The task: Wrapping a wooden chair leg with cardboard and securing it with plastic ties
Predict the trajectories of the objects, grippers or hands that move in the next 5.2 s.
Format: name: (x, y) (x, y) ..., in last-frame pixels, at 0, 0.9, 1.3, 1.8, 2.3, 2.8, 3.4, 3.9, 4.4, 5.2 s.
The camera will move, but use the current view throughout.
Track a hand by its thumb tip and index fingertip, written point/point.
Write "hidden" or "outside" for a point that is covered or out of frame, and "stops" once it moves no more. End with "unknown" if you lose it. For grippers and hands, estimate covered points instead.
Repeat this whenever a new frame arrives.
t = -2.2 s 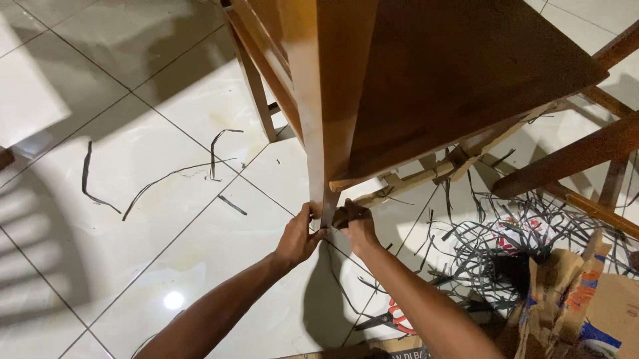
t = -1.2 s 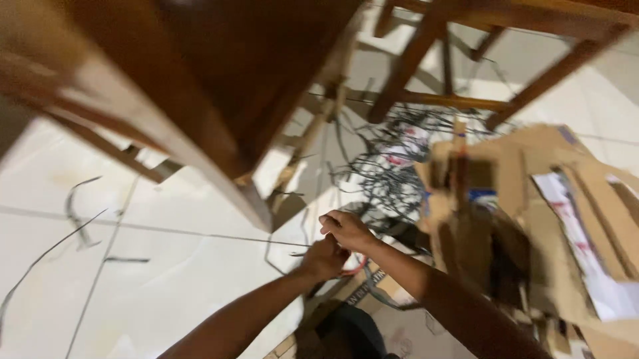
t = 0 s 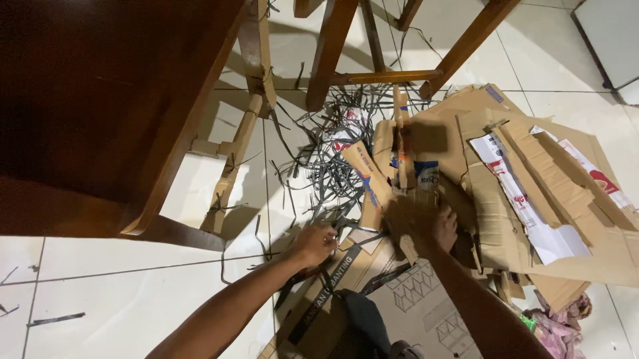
brown cardboard piece: (404, 221) (312, 163) (269, 209) (193, 233) (187, 223) (186, 221) (190, 223) (180, 224) (175, 228) (180, 228)
left hand: (336, 243)/(336, 237) (312, 192)/(309, 201) (262, 239)/(265, 233) (189, 271)/(166, 255) (215, 225)/(135, 215) (207, 224)/(178, 219) (215, 236)/(193, 218) (216, 236)/(195, 215) (208, 227)/(159, 211) (208, 230)/(179, 214)
right hand: (422, 218)/(439, 212) (335, 245)/(340, 227) (291, 231)/(295, 204) (230, 244)/(237, 225) (236, 220)/(244, 215) (232, 228)/(235, 220) (211, 246)/(215, 238) (201, 250)/(215, 244) (196, 249)/(200, 238) (311, 198)/(308, 199)

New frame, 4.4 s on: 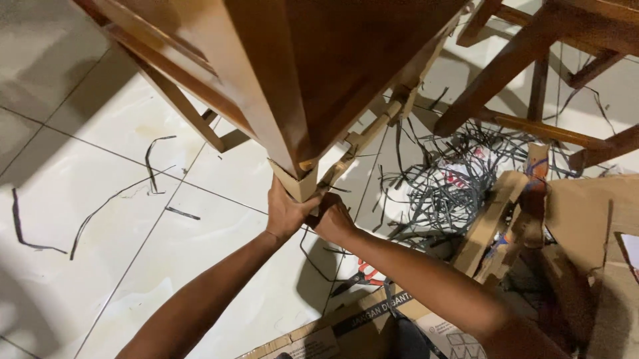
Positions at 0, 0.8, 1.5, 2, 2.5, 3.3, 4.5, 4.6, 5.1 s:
black plastic tie: (308, 257) (308, 257) (308, 257) (296, 274) (291, 273) (320, 235) stops
left hand: (322, 195)/(293, 166) (317, 199)/(301, 176) (323, 198)/(306, 174) (322, 198)/(303, 173) (323, 198)/(303, 174) (324, 200)/(304, 175) stops
right hand: (304, 209)/(308, 202) (404, 215)/(399, 215) (341, 281)/(333, 276) (335, 276)/(337, 277) (328, 267)/(328, 271) (358, 222)/(357, 223) (398, 197)/(396, 185) (397, 192)/(394, 186) (397, 198)/(393, 187)

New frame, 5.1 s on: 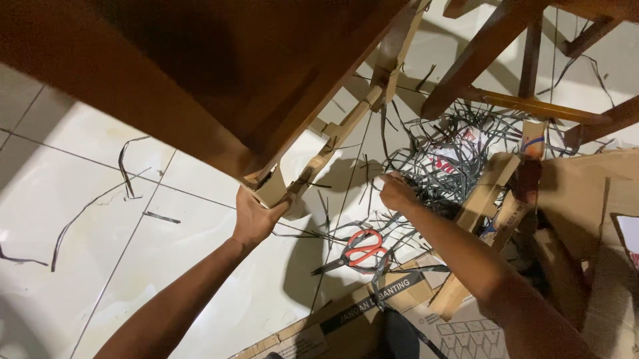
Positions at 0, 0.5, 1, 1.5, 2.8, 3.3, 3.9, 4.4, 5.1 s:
black plastic tie: hidden hidden hidden hidden (389, 180) (332, 189) (304, 194) (303, 198) (276, 204)
left hand: (291, 203)/(277, 181) (292, 203)/(277, 177) (290, 210)/(281, 176) (290, 210)/(283, 187) (291, 208)/(283, 199) (292, 209)/(285, 192) (300, 208)/(282, 163) (296, 205)/(265, 165) (294, 211)/(247, 179)
right hand: (383, 189)/(379, 177) (321, 232)/(305, 221) (289, 173)/(294, 195) (297, 187)/(295, 187) (403, 166)/(413, 172) (346, 196)/(341, 196) (295, 175)/(286, 164) (303, 180)/(297, 173) (279, 208)/(278, 199)

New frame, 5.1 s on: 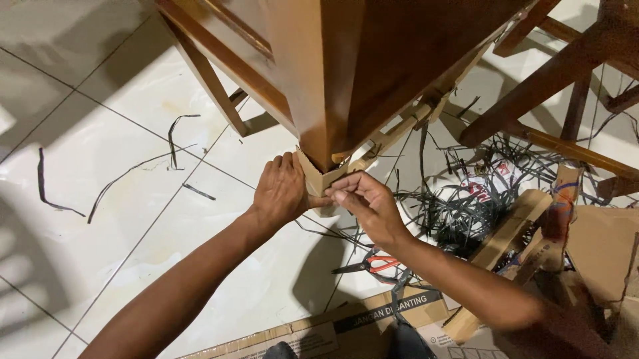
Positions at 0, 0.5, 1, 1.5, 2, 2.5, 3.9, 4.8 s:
left hand: (338, 204)/(298, 167) (336, 204)/(295, 179) (298, 171)/(305, 188) (316, 183)/(327, 193) (316, 182)/(330, 191) (321, 184)/(333, 193) (324, 189)/(320, 205) (328, 190)/(335, 197)
right hand: (336, 195)/(334, 187) (333, 197)/(331, 187) (339, 183)/(334, 193) (345, 176)/(336, 185) (351, 168)/(343, 180) (353, 176)/(349, 188) (334, 211)/(333, 213) (334, 198)/(335, 197)

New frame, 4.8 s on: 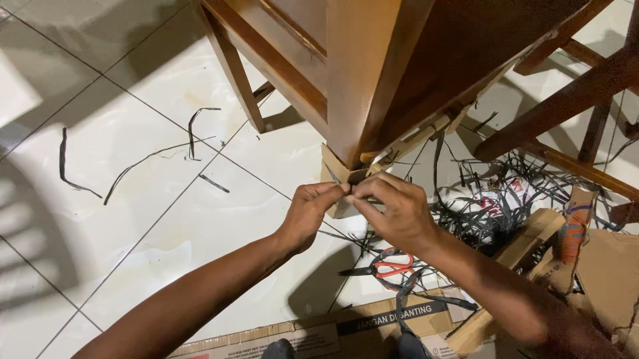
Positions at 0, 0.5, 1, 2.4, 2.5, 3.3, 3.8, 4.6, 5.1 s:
left hand: (346, 188)/(353, 195) (345, 190)/(347, 201) (337, 176)/(352, 194) (340, 186)/(339, 186) (333, 176)/(336, 181) (334, 189)/(333, 193) (335, 182)/(335, 186) (333, 184)/(334, 185) (346, 192)/(339, 185)
right hand: (354, 195)/(355, 195) (358, 192)/(350, 188) (352, 196)/(351, 189) (346, 185)/(345, 190) (355, 186)/(356, 185) (361, 182)/(372, 187) (368, 189)/(370, 194) (372, 177)/(367, 180) (373, 186)/(368, 189)

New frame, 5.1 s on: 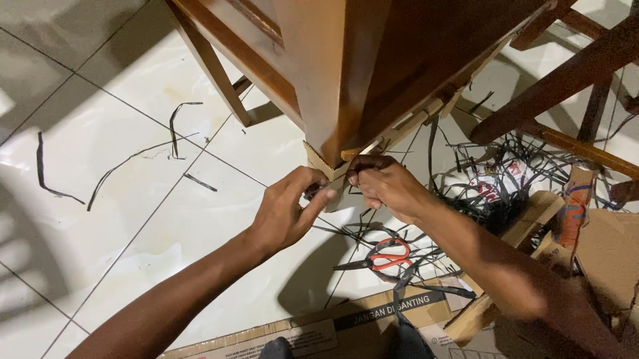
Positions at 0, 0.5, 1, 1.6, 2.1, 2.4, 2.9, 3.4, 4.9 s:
black plastic tie: (339, 181) (349, 188) (344, 182) (343, 175) (343, 179) (338, 183) (335, 181) (336, 181) (328, 186)
left hand: (331, 194)/(323, 185) (336, 208)/(335, 211) (333, 200)/(327, 201) (329, 191)/(327, 195) (329, 187)/(329, 193) (327, 188)/(328, 193) (326, 188)/(327, 194) (327, 190)/(329, 191) (311, 188)/(317, 195)
right hand: (363, 182)/(357, 185) (366, 183)/(361, 183) (374, 183)/(365, 193) (368, 171)/(362, 177) (355, 190)/(354, 174) (343, 190)/(341, 180) (348, 184)/(337, 181) (353, 190)/(344, 181) (341, 196)/(339, 194)

